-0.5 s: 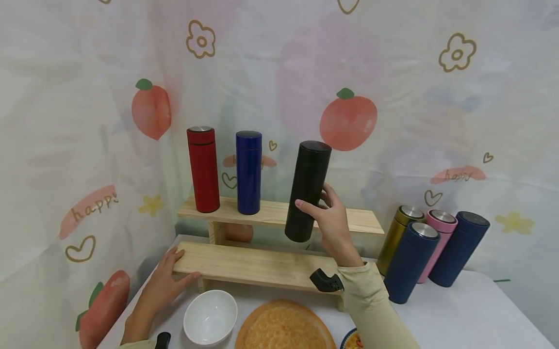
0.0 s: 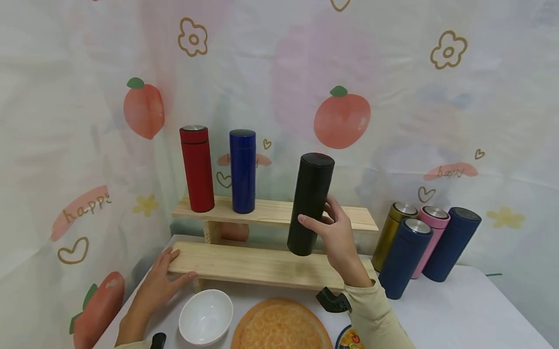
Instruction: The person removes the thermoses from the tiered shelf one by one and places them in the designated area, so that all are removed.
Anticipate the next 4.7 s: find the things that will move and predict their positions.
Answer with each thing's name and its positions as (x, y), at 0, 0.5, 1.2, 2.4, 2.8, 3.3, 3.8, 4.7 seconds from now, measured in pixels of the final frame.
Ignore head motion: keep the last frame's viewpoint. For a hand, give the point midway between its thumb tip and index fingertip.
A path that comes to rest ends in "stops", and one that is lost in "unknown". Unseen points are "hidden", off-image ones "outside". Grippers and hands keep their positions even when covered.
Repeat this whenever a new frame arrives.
black thermos: (309, 204) (323, 224) (350, 236) (430, 234) (456, 235) (469, 244) (466, 250) (446, 258)
right hand: (318, 203) (333, 223) (361, 234) (440, 230) (462, 231) (476, 240) (473, 246) (457, 254)

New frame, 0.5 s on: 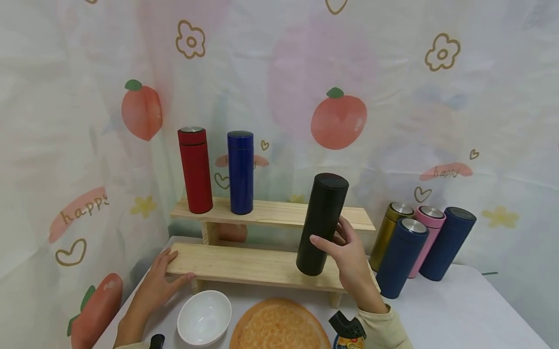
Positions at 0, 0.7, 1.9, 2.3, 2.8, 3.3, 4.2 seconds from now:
black thermos: (321, 224) (348, 236) (425, 233) (451, 234) (464, 242) (461, 249) (442, 257)
right hand: (331, 223) (358, 233) (435, 229) (457, 230) (471, 238) (468, 245) (452, 253)

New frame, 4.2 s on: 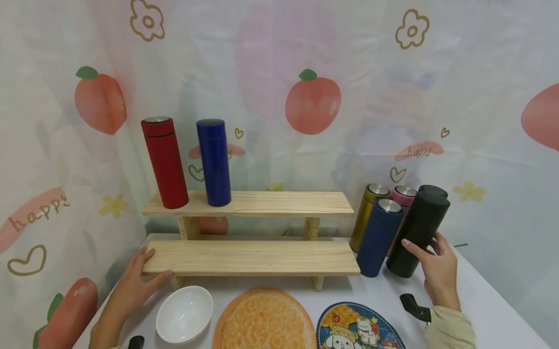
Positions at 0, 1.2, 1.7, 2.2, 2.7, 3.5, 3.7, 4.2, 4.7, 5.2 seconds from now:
black thermos: (417, 235) (407, 238) (408, 237) (410, 238) (410, 239) (405, 238) stops
right hand: (427, 230) (416, 235) (419, 235) (418, 236) (420, 234) (449, 213) (449, 209) (435, 204) (412, 202) (381, 205)

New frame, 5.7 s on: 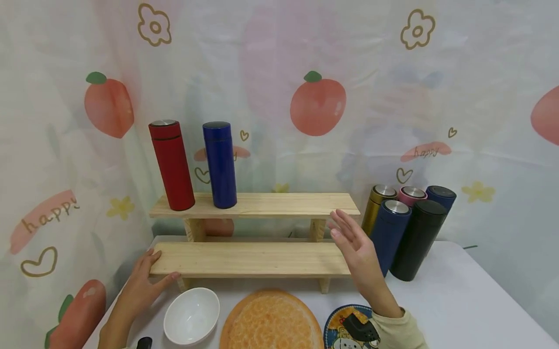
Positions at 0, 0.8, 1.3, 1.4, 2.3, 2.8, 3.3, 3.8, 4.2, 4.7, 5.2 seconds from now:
glossy royal blue thermos: (221, 165) (221, 165) (221, 165) (221, 165) (221, 165) (221, 165) (221, 165) (221, 167) (222, 169) (229, 182) (243, 202)
right hand: (345, 219) (301, 235) (279, 217) (274, 213) (245, 181) (235, 161) (232, 160) (230, 161) (233, 164) (240, 177) (254, 195)

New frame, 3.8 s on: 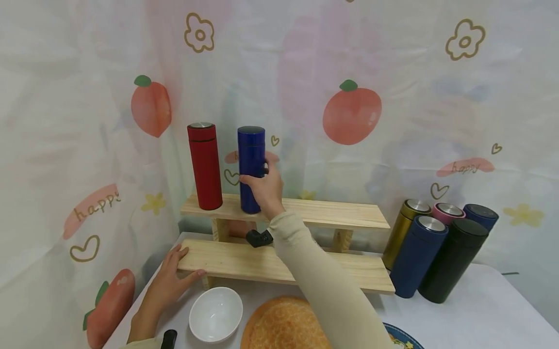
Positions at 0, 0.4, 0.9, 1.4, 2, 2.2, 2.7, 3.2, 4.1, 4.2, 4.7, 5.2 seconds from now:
glossy royal blue thermos: (252, 170) (253, 172) (260, 186) (273, 207) (304, 227) (313, 230) (334, 237) (364, 245) (417, 259) (424, 260) (457, 269) (489, 281)
right hand: (260, 165) (264, 168) (271, 181) (284, 201) (316, 221) (323, 225) (346, 232) (376, 239) (429, 254) (435, 256) (467, 266) (504, 277)

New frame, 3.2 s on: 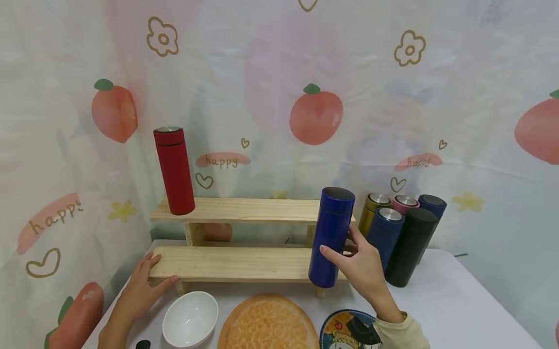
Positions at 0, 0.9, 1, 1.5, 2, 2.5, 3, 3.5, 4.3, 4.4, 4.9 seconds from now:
glossy royal blue thermos: (330, 238) (378, 247) (384, 248) (412, 253) (440, 262) (457, 263) (458, 257) (446, 250) (439, 243) stops
right hand: (341, 231) (388, 241) (393, 242) (420, 249) (450, 256) (468, 259) (470, 256) (460, 250) (450, 242) stops

